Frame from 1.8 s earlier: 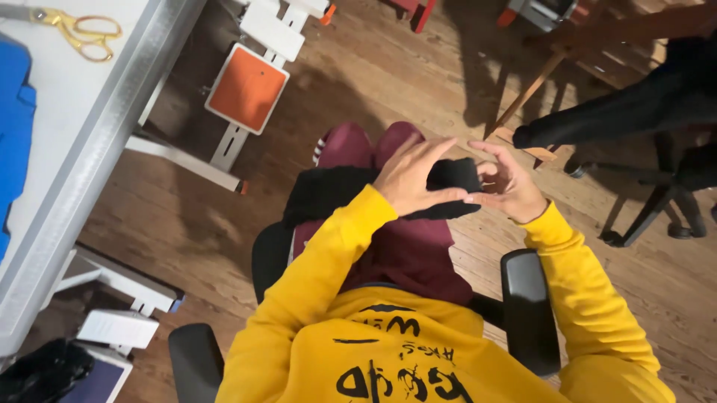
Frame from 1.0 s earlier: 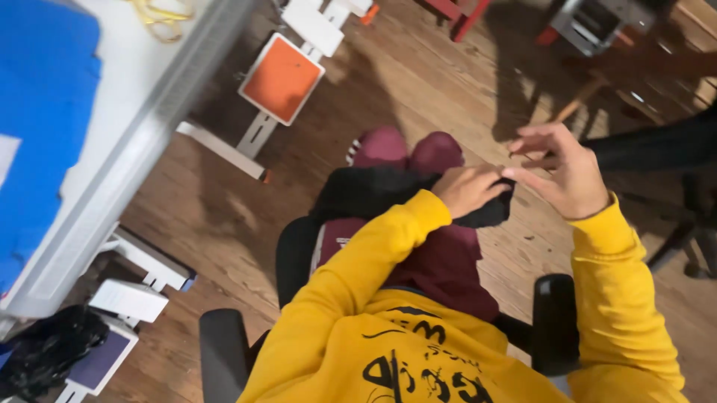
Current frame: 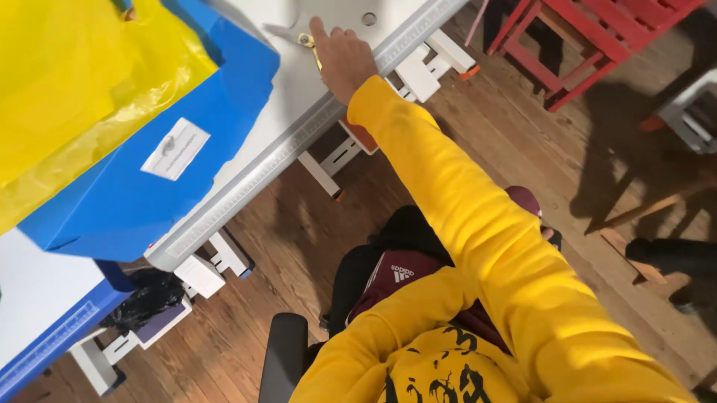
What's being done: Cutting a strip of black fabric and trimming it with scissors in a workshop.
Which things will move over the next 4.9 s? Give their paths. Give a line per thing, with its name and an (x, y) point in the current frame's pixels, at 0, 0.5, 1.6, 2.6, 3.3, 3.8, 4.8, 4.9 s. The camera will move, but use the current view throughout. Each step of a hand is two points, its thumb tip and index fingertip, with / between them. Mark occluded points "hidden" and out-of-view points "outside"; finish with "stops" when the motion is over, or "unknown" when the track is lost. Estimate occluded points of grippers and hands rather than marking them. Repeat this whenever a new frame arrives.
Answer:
gold-handled scissors: (308, 41) (613, 152) (565, 371) (557, 396) (546, 373) (541, 371) (559, 368) (556, 368)
long black fabric strip: (412, 227) (434, 219) (508, 245) (521, 261) (526, 268) stops
left hand: (533, 244)/(536, 205) (505, 228)/(492, 194) (556, 291)/(575, 268) (544, 322)/(563, 321) (548, 338)/(559, 337) (545, 341)/(555, 340) (544, 347)/(555, 347) (542, 348)/(556, 346)
right hand: (324, 64)/(317, 28) (571, 182)/(574, 151) (528, 375)/(489, 380) outside/(481, 402) (500, 384)/(469, 377) (492, 381)/(470, 371) (500, 378)/(482, 368) (496, 375)/(481, 368)

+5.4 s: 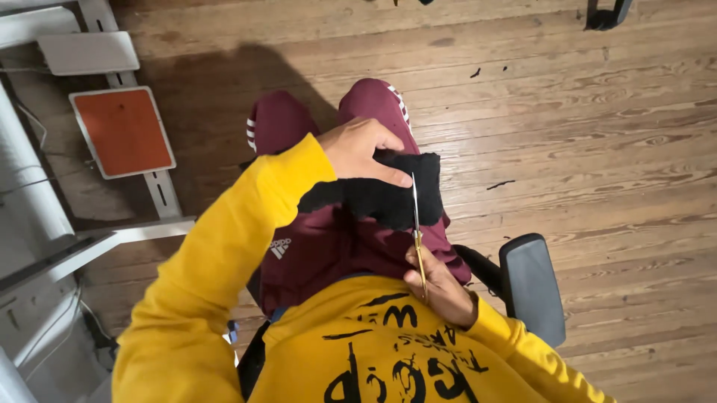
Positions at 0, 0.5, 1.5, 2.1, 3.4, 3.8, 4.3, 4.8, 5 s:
gold-handled scissors: (418, 237) (420, 234) (425, 224) (423, 227) (461, 94) (76, 83) outside outside outside
long black fabric strip: (356, 195) (355, 200) (356, 202) (351, 203) (320, 204) (262, 234) (121, 274) outside outside
left hand: (405, 188)/(392, 163) (408, 196)/(381, 174) (415, 189)/(408, 177) (405, 197)/(399, 178) (338, 197)/(335, 181) (278, 249)/(261, 236) (121, 290)/(104, 302) outside outside
right hand: (405, 275)/(406, 266) (410, 277)/(402, 254) (414, 262)/(406, 249) (415, 267)/(415, 262) (442, 154)/(443, 120) (155, 120)/(131, 69) outside outside outside

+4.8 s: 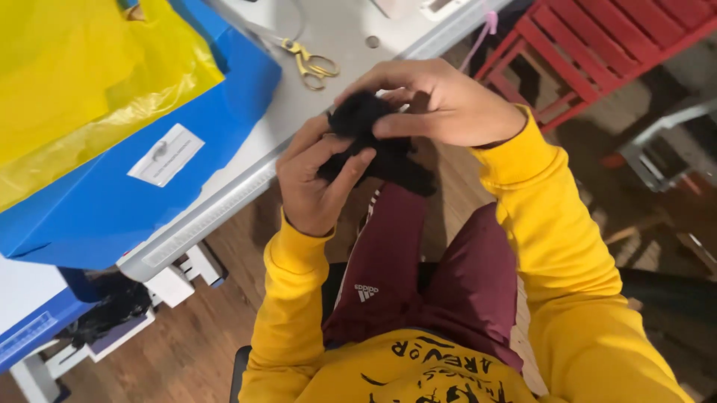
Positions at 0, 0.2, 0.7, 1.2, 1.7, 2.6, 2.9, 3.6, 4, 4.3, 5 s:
long black fabric strip: (381, 162) (388, 163) (380, 165) (390, 186) (370, 176) (333, 200) (324, 193) (407, 98) (474, 15) (459, 62) (377, 151)
small black fabric piece: (361, 114) (399, 80) (340, 24) outside outside outside outside outside stops
left hand: (367, 153)/(354, 139) (378, 150)/(370, 138) (358, 142)/(353, 130) (377, 139)/(369, 124) (383, 137)/(372, 124) (336, 167)/(319, 166) (330, 174)/(312, 172) (402, 114)/(380, 97) (434, 181)/(422, 146) (366, 176)/(352, 154) (278, 210)/(270, 204)
right hand: (382, 135)/(341, 100) (397, 83)/(383, 65) (341, 12)/(340, 4) outside outside outside outside (457, 190)/(420, 63) outside outside (452, 101)/(459, 92)

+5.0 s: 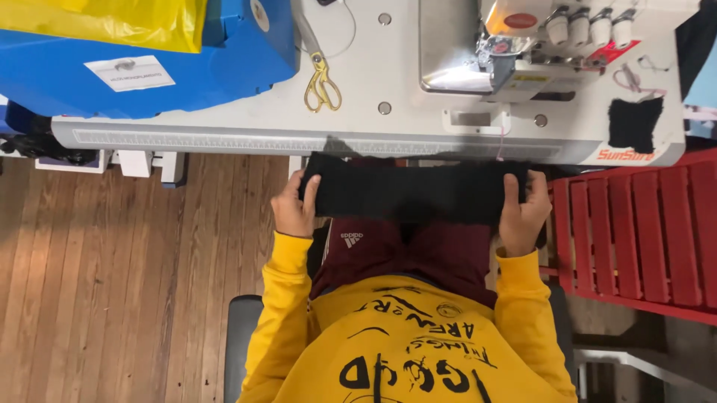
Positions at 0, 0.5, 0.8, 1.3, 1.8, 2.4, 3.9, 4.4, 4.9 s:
long black fabric strip: (412, 190) (388, 211) (402, 250) (446, 320) (452, 396) outside stops
left hand: (317, 176)/(311, 168) (306, 170)/(302, 165) (342, 176)/(338, 172) (467, 273)/(474, 248) outside outside unknown
right hand: (511, 173)/(517, 171) (465, 187)/(478, 187) (505, 258)/(500, 261) outside outside outside outside outside outside

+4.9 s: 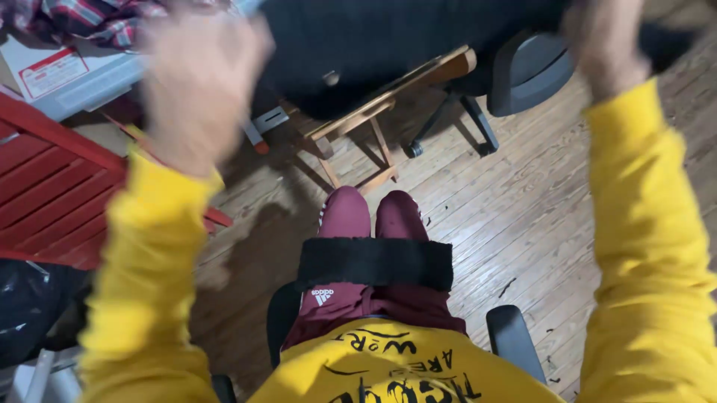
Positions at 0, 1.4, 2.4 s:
black hoodie garment: (403, 39) (365, 125) (353, 118)
left hand: (256, 51)/(239, 44) (259, 234)/(254, 221) (282, 228)/(286, 218)
right hand: (551, 45)/(546, 35) (467, 158)/(467, 148) (465, 154)/(465, 142)

